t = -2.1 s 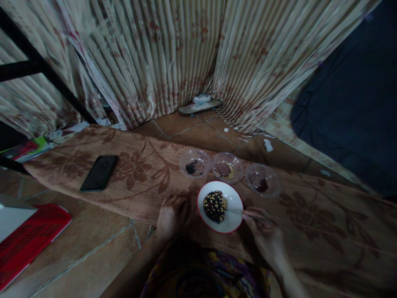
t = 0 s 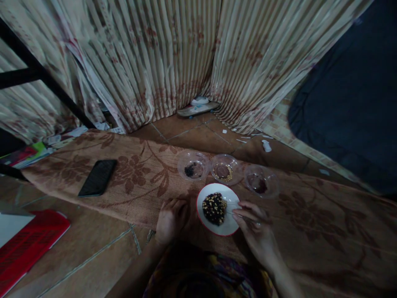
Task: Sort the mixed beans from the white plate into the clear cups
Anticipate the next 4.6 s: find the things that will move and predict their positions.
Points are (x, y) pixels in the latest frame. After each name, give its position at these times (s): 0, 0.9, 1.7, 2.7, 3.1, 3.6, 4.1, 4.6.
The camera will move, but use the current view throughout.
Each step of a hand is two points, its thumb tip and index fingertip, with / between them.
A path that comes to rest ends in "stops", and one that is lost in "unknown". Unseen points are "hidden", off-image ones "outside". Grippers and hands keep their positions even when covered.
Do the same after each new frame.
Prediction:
metal chopsticks: (241, 217) (247, 215) (245, 215) (291, 198) (249, 215) (246, 212) (247, 213) (289, 196)
right hand: (236, 216)/(232, 215) (245, 217)/(242, 216) (242, 216)/(240, 217) (287, 198)/(284, 199) (247, 214)/(244, 212) (244, 214)/(241, 212) (246, 214)/(242, 213) (288, 197)/(286, 199)

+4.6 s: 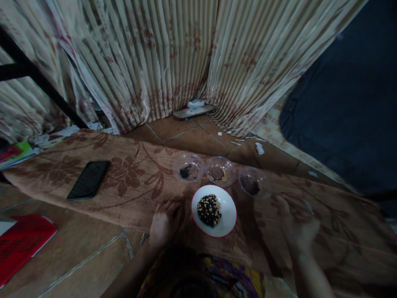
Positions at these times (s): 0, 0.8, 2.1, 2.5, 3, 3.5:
metal chopsticks: (280, 197) (242, 220) (275, 205) (243, 214) stops
right hand: (279, 199)/(277, 200) (239, 220)/(236, 220) (269, 206)/(266, 206) (241, 215)/(237, 214) (237, 214)/(234, 212) (240, 212)/(236, 210)

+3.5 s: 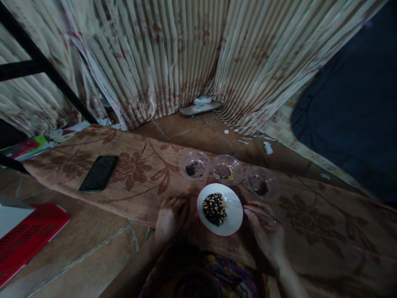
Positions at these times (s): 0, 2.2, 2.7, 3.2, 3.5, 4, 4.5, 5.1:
metal chopsticks: (249, 211) (248, 217) (247, 222) (246, 221) (246, 220) (264, 215) (289, 197) (248, 218)
right hand: (247, 211)/(243, 210) (245, 217)/(241, 216) (245, 221)/(240, 221) (244, 220)/(239, 219) (242, 219)/(237, 218) (259, 213)/(255, 213) (285, 196)/(282, 197) (244, 217)/(240, 217)

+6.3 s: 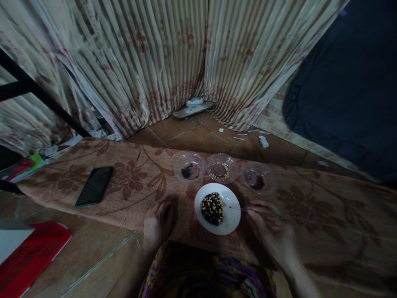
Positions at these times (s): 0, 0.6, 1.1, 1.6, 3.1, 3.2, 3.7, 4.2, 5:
metal chopsticks: (254, 212) (267, 192) (239, 217) (234, 206) (241, 210) (239, 211) (228, 213) (238, 229) (231, 220)
right hand: (252, 211)/(249, 213) (257, 196)/(253, 194) (233, 216)/(229, 214) (228, 208)/(225, 207) (238, 213)/(235, 210) (235, 214)/(232, 210) (226, 215)/(222, 210) (234, 232)/(230, 225) (228, 222)/(224, 216)

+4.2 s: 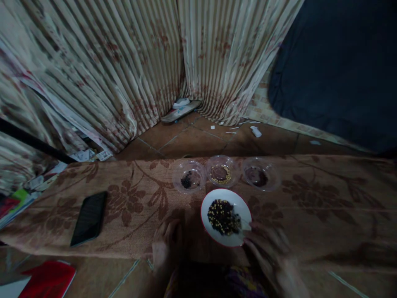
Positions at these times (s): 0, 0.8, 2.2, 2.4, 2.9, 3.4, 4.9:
metal chopsticks: (253, 238) (243, 229) (252, 222) (251, 222) (270, 214) (289, 191) (250, 221)
right hand: (250, 241)/(243, 234) (241, 231)/(236, 226) (248, 222)/(245, 217) (248, 221)/(245, 217) (266, 213)/(264, 211) (285, 190)/(284, 189) (246, 220)/(242, 217)

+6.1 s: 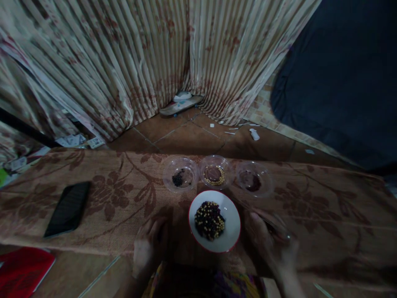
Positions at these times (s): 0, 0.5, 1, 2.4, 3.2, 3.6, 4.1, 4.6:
metal chopsticks: (264, 221) (238, 223) (237, 224) (242, 227) (282, 220) (246, 227) (241, 228) (240, 228)
right hand: (252, 216)/(251, 212) (234, 222)/(231, 218) (233, 226)/(229, 220) (239, 230)/(234, 224) (267, 216)/(265, 214) (241, 228)/(239, 224) (237, 229)/(234, 224) (236, 228)/(233, 224)

